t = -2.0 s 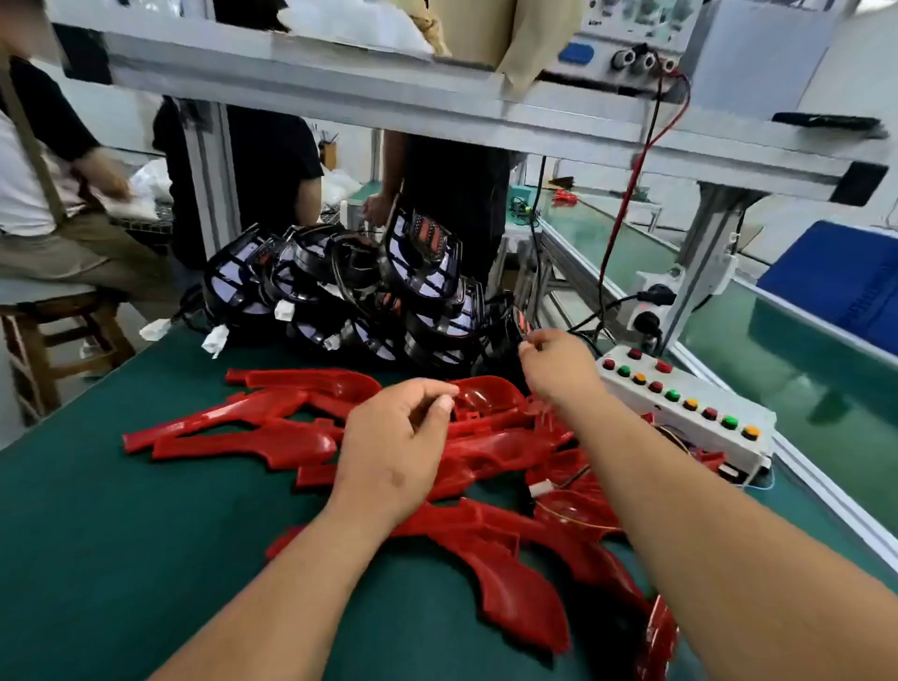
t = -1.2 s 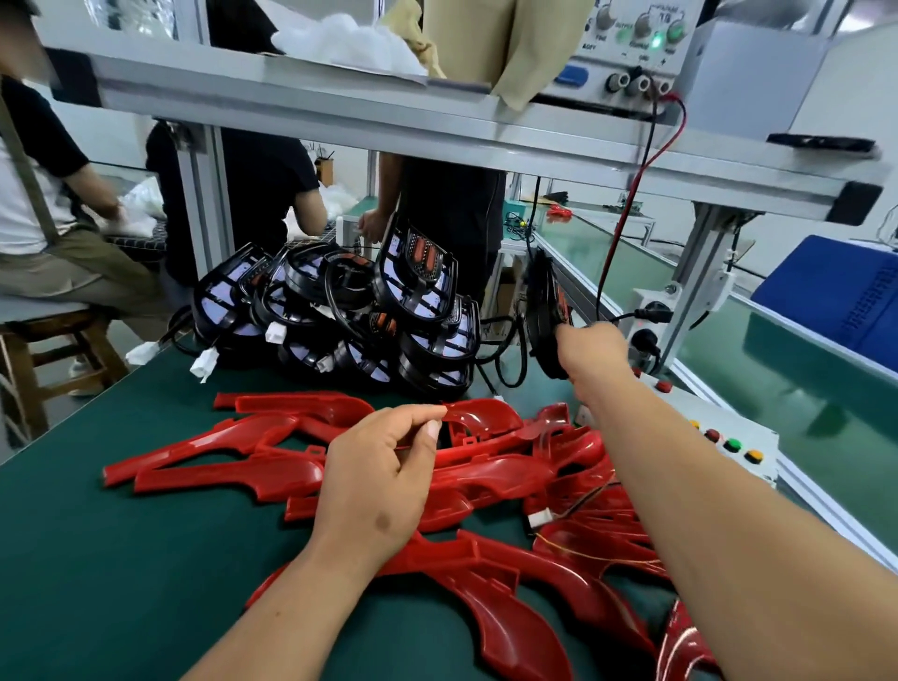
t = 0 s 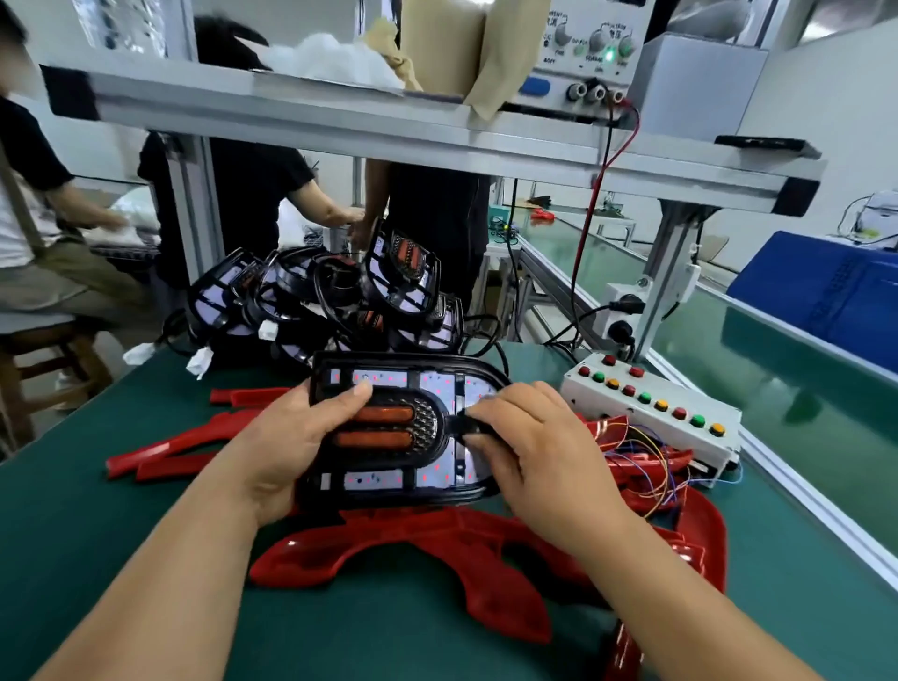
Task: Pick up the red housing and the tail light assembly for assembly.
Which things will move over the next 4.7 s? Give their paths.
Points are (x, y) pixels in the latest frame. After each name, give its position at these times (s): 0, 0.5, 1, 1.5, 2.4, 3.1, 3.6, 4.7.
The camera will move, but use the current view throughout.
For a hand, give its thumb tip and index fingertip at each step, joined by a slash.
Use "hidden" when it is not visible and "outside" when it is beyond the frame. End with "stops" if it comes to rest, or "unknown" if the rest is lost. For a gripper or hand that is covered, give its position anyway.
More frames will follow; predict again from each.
black tail light assembly: (407, 428) (382, 402) (388, 400) (426, 412) (429, 413) (476, 397) (482, 398) (474, 400)
red curved housing: (484, 579) (485, 580) (528, 435) (464, 451) (447, 457) (485, 448) (490, 452) (482, 454)
left hand: (376, 387)/(393, 388) (335, 363)/(361, 368) (345, 365)/(371, 367) (387, 375)/(397, 368) (393, 374)/(397, 362) (458, 441)/(432, 359) (457, 446)/(435, 354) (441, 447)/(423, 368)
right hand: (475, 427)/(474, 417) (507, 619)/(485, 569) (624, 387)/(586, 418) (529, 409)/(517, 443) (504, 421)/(528, 439) (533, 413)/(521, 387) (527, 432)/(520, 388) (536, 441)/(518, 398)

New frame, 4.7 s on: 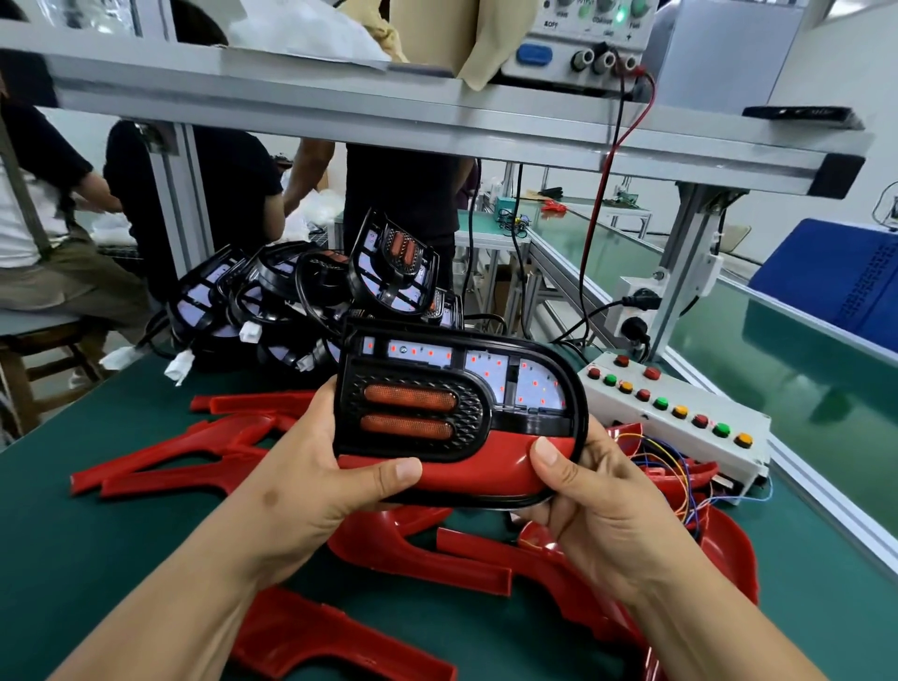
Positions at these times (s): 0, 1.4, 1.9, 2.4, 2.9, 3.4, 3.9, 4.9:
black tail light assembly: (460, 414) (488, 399) (502, 386) (502, 383) (500, 390) (499, 387) (460, 404) (427, 410)
red curved housing: (474, 472) (487, 441) (498, 424) (496, 420) (495, 429) (493, 429) (466, 456) (448, 468)
red curved housing: (407, 557) (407, 557) (407, 565) (367, 480) (269, 473) (327, 461) (375, 524) (486, 344)
red curved housing: (196, 477) (328, 441) (236, 477) stops
left hand: (421, 469)/(406, 376) (300, 460)/(323, 415) (372, 519)/(342, 484) (317, 417)/(342, 413) (281, 383)/(312, 351) (348, 418)/(357, 386) (378, 373)/(426, 386) (359, 378)/(362, 331)
right hand: (530, 468)/(513, 411) (563, 417)/(532, 409) (577, 405)/(543, 395) (578, 403)/(543, 398) (573, 410)/(538, 404) (573, 408)/(538, 396) (545, 418)/(525, 394) (510, 403)/(545, 363)

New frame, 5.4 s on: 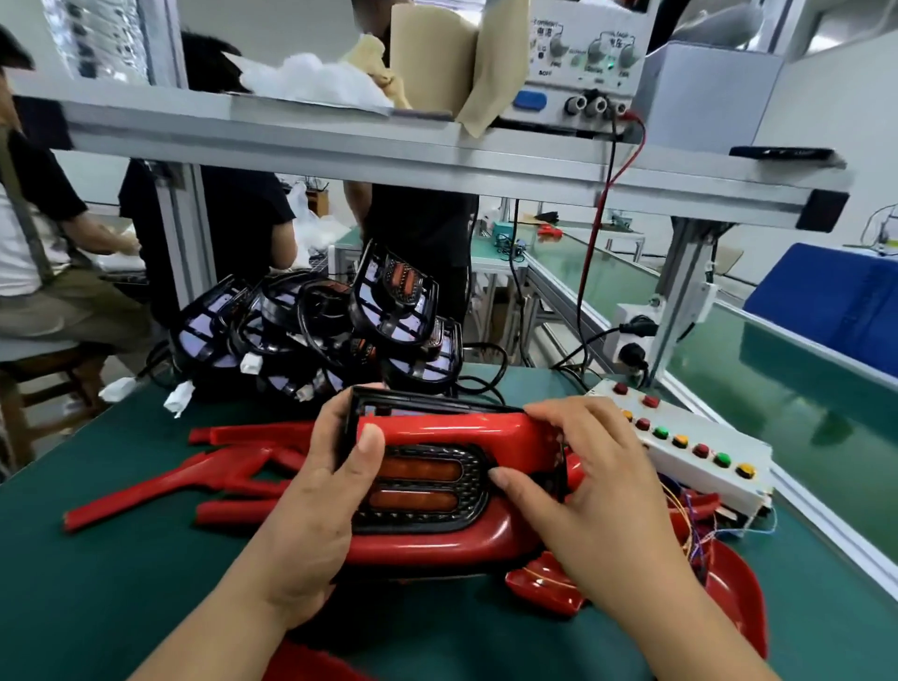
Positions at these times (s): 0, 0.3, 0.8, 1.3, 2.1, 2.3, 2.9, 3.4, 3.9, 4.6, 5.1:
black tail light assembly: (449, 480) (455, 481) (460, 487) (454, 493) (460, 494) (456, 493) (457, 492) (442, 496) (449, 495) (457, 503) (450, 505)
red curved housing: (456, 543) (487, 675) stops
left hand: (372, 433)/(366, 394) (367, 424)/(387, 392) (368, 435)/(394, 400) (386, 425)/(414, 426) (386, 416)/(424, 422) (394, 425)/(420, 421) (402, 416)/(427, 432) (383, 408)/(440, 458) (395, 416)/(425, 428) (391, 420)/(420, 425) (394, 419)/(424, 444)
right hand: (490, 480)/(515, 419) (512, 444)/(530, 412) (538, 439)/(554, 412) (535, 445)/(515, 427) (528, 439)/(511, 428) (530, 454)/(508, 434) (523, 425)/(499, 433) (521, 455)/(496, 443) (517, 455)/(496, 440) (527, 456)/(498, 446) (521, 442)/(488, 458)

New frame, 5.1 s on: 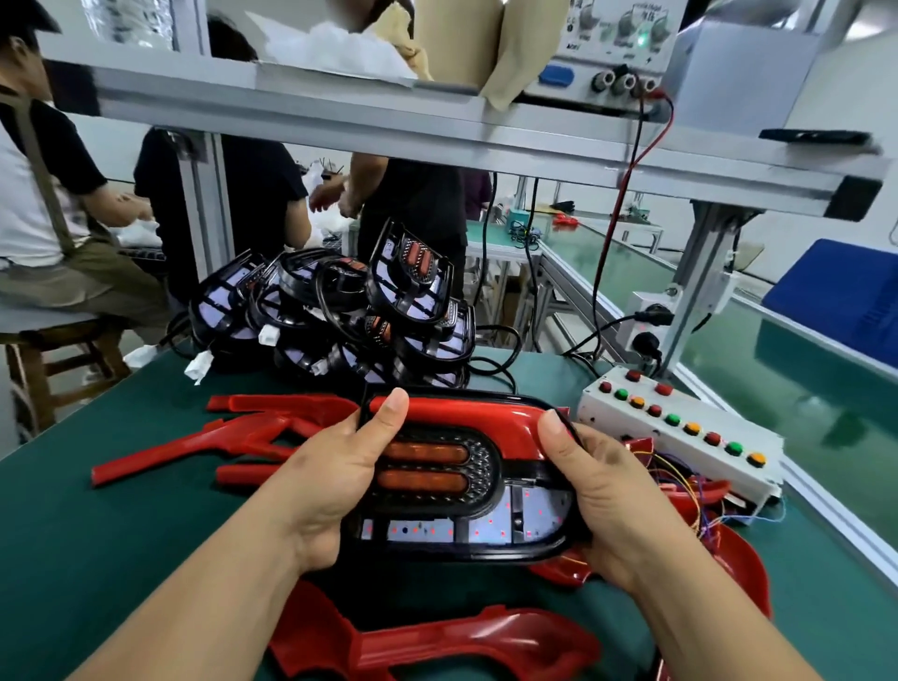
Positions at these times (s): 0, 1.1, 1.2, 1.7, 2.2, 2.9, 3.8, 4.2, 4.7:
black tail light assembly: (463, 475) (382, 399) (381, 396) (389, 401) (427, 412) (449, 436) (485, 426) (493, 423) (493, 422)
red curved housing: (477, 420) (536, 432) (528, 441) (476, 432) hidden hidden hidden hidden hidden
red curved housing: hidden (457, 493) (457, 493) (446, 494) (574, 456) (471, 483) (511, 478) (519, 474) (519, 476)
left hand: (411, 388)/(438, 417) (303, 366)/(359, 388) (302, 369)/(357, 390) (310, 358)/(374, 385) (348, 366)/(427, 391) (397, 381)/(409, 375) (457, 499)/(355, 328) (476, 512)/(371, 328) (477, 515)/(440, 364)
right hand: (535, 415)/(501, 431) (569, 434)/(586, 432) (558, 449)/(583, 438) (500, 493)/(489, 474) (646, 431)/(628, 408) (521, 445)/(529, 434) (561, 424)/(544, 406) (565, 436)/(549, 409) (567, 445)/(544, 399)

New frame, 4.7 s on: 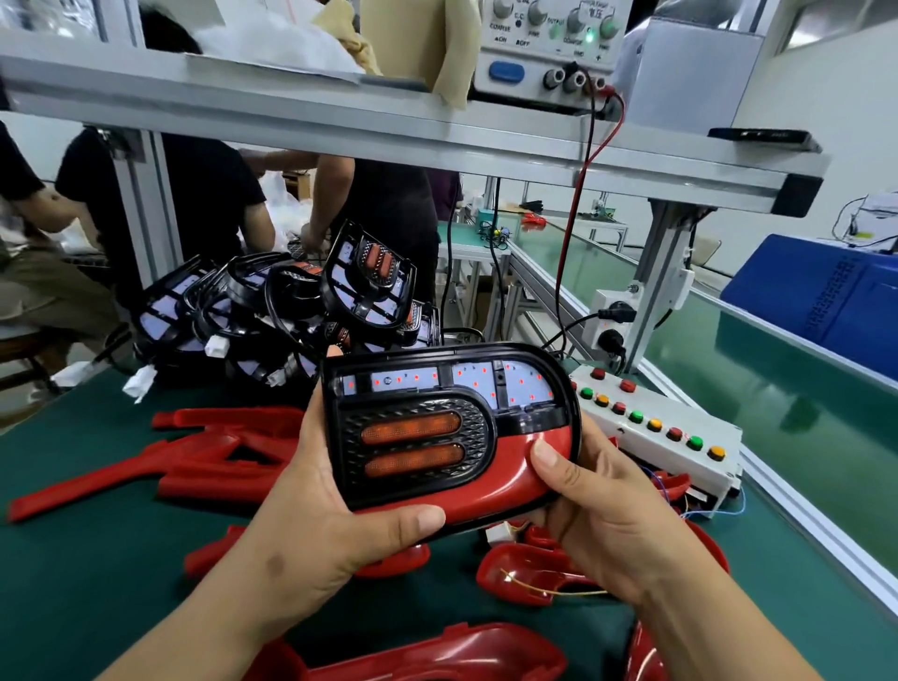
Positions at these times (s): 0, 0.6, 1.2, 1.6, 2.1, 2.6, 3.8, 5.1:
black tail light assembly: (449, 433) (476, 418) (454, 415) (456, 416) (472, 419) (480, 408) (507, 382) (517, 376)
red curved housing: (456, 656) (456, 656) (456, 656) (456, 656) (456, 656) (456, 656) (456, 656) (499, 602)
red curved housing: (477, 489) (488, 479) (472, 478) (473, 476) (475, 473) (482, 460) (507, 424) (513, 418)
red curved housing: (222, 483) (222, 483) (222, 483) (222, 483) (222, 483) (302, 504) (317, 481) hidden
left hand: (434, 533)/(392, 374) (434, 480)/(416, 388) (407, 500)/(399, 402) (420, 485)/(402, 391) (427, 501)/(413, 405) (282, 492)/(295, 443) (361, 472)/(371, 388) (506, 644)/(495, 605)
right hand: (524, 454)/(503, 406) (525, 448)/(525, 399) (533, 457)/(510, 402) (528, 451)/(515, 397) (547, 441)/(517, 412) (559, 423)/(517, 409) (583, 401)/(547, 395) (593, 395)/(556, 390)

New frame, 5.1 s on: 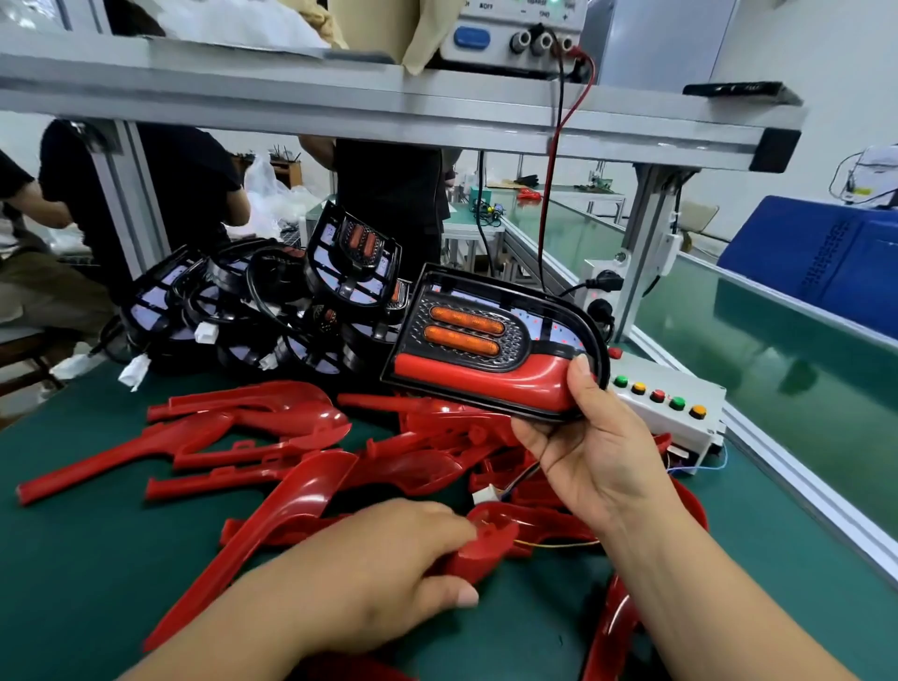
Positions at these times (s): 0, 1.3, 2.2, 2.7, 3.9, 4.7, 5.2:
black tail light assembly: (494, 344) (573, 306) (575, 305) (577, 305) (450, 405) (449, 406) (445, 411)
red curved housing: (474, 552) (474, 395) (474, 476) stops
red curved housing: (491, 385) (566, 337) (569, 335) (569, 336) (457, 450) (457, 451) (453, 457)
red curved housing: hidden (523, 425) (532, 431) (457, 417) (474, 339) (450, 338) (466, 346)
left hand: (487, 592)/(478, 559) (463, 412)/(486, 377) (518, 441)/(511, 408) (442, 425)/(457, 395) (432, 352)/(454, 313) (412, 351)/(416, 324) (433, 354)/(442, 327)
right hand: (566, 358)/(534, 357) (648, 332)/(599, 331) (651, 333)/(608, 330) (651, 333)/(611, 332) (517, 391)/(492, 366) (513, 395)/(490, 366) (510, 404)/(488, 365)

